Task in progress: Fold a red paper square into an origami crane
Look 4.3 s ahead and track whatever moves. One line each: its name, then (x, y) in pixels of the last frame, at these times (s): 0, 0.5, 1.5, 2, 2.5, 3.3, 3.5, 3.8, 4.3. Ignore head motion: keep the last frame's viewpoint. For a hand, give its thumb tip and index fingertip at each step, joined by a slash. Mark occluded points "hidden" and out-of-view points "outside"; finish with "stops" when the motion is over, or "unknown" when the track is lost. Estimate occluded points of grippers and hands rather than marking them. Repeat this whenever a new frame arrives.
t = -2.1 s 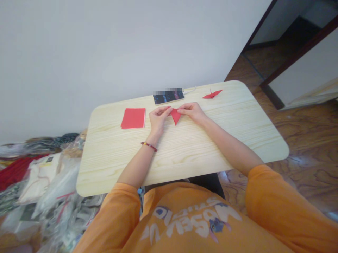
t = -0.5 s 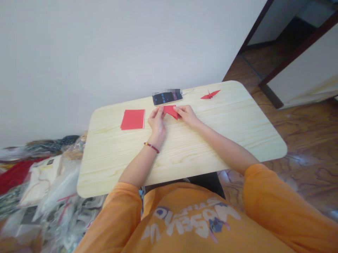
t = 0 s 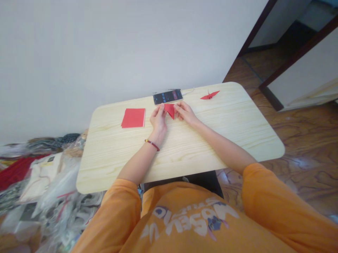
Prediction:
folded red origami paper: (170, 110) (173, 106) (170, 103) (168, 103) (169, 103) (174, 103) (175, 102) stops
left hand: (163, 103)/(162, 105) (165, 102)/(166, 101) (161, 103)/(161, 103) (159, 102)/(159, 102) (159, 103)/(160, 103) (174, 104)/(167, 103) (176, 105)/(169, 104) (175, 103)/(169, 103) (176, 102)/(173, 103)
right hand: (172, 103)/(176, 108) (174, 100)/(176, 106) (173, 104)/(177, 113) (178, 99)/(177, 112) (175, 104)/(178, 110) (173, 111)/(176, 93) (173, 110)/(175, 96) (175, 109)/(177, 98) (177, 104)/(175, 100)

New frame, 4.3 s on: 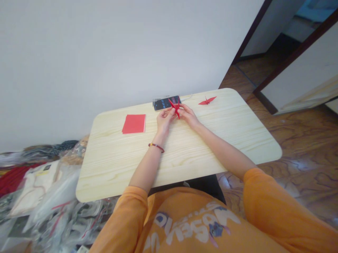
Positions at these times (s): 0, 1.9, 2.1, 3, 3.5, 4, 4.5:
folded red origami paper: (176, 108) (175, 113) (173, 115) (173, 114) (176, 115) stops
left hand: (175, 108)/(172, 109) (175, 114)/(167, 107) (173, 115)/(166, 109) (176, 118)/(175, 113) (181, 118)/(178, 113) (177, 113)/(174, 110) (175, 110)/(172, 111)
right hand: (177, 110)/(174, 106) (179, 110)/(181, 100) (178, 113)/(176, 99) (175, 118)/(180, 118) (174, 119)/(181, 120) (176, 117)/(179, 102) (176, 117)/(179, 108)

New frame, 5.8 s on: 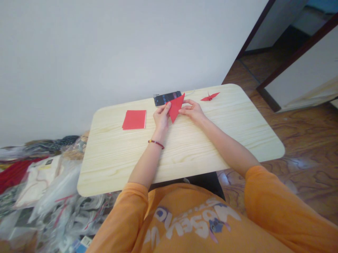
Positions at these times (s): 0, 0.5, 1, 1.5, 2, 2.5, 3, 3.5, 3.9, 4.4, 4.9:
folded red origami paper: (176, 107) (173, 106) (169, 104) (177, 109) stops
left hand: (170, 103)/(170, 105) (167, 102)/(168, 107) (162, 101)/(165, 102) (173, 103)/(172, 106) (176, 104)/(173, 106) (175, 104)/(173, 106) stops
right hand: (178, 111)/(180, 103) (175, 108)/(177, 116) (171, 114)/(176, 120) (178, 107)/(179, 107) (184, 101)/(189, 102) (185, 100)/(190, 103) (186, 98)/(190, 103) (191, 92)/(188, 102) (185, 97)/(186, 106) (183, 98)/(184, 112) (180, 99)/(182, 112)

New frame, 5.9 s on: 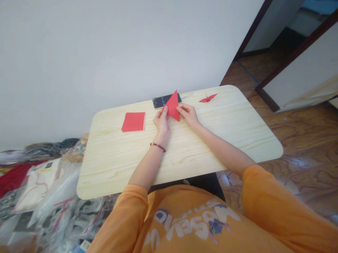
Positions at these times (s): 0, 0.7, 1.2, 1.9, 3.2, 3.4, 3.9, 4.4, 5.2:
folded red origami paper: (173, 106) (171, 115) (163, 113) (176, 117) (173, 110) (172, 109) (172, 110) (171, 109) (171, 107)
left hand: (167, 106)/(166, 109) (171, 106)/(169, 109) (161, 103)/(159, 106) (167, 118)/(163, 119) (167, 109)/(166, 111) (167, 109)/(166, 110) (171, 113)/(162, 101) (162, 111)/(166, 109) (168, 114)/(168, 110)
right hand: (176, 106)/(177, 110) (177, 113)/(177, 115) (180, 108)/(179, 108) (180, 108)/(182, 109) (180, 105)/(178, 108) (176, 111)/(177, 111) (178, 112)/(179, 105) (180, 115)/(174, 111) (178, 113)/(176, 110)

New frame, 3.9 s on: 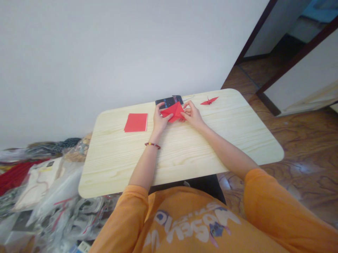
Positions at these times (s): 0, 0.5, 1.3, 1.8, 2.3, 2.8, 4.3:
left hand: (173, 115)/(164, 103) (165, 112)/(168, 111) (170, 116)/(170, 112) (171, 116)/(173, 114) (168, 120)/(174, 118) (168, 117)/(173, 116) (174, 118)/(170, 101)
right hand: (180, 114)/(181, 107) (182, 117)/(176, 113) (180, 115)/(178, 112) (180, 114)/(179, 113) (181, 117)/(178, 116) (181, 116)/(177, 116) (179, 115)/(178, 105)

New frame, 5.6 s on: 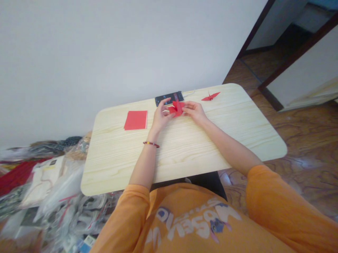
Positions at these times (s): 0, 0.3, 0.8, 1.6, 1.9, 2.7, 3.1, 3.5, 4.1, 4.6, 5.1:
folded red origami paper: (176, 108) (176, 110) (175, 113) (173, 114) (173, 114) (174, 111) (175, 109) (176, 105) (176, 105) (176, 105) (174, 109)
left hand: (175, 113)/(171, 100) (176, 114)/(175, 100) (174, 116)/(174, 108) (173, 119)/(173, 113) (172, 118)/(173, 113) (173, 114)/(174, 109) (174, 112)/(171, 98) (178, 110)/(166, 93) (179, 112)/(169, 95) (177, 113)/(171, 102) (174, 114)/(174, 112)
right hand: (180, 109)/(181, 105) (178, 110)/(181, 108) (177, 114)/(178, 110) (178, 115)/(177, 111) (178, 115)/(178, 110) (178, 112)/(179, 106) (177, 109)/(181, 111) (179, 107)/(184, 108) (178, 111)/(182, 107) (179, 111)/(180, 107) (177, 113)/(178, 111)

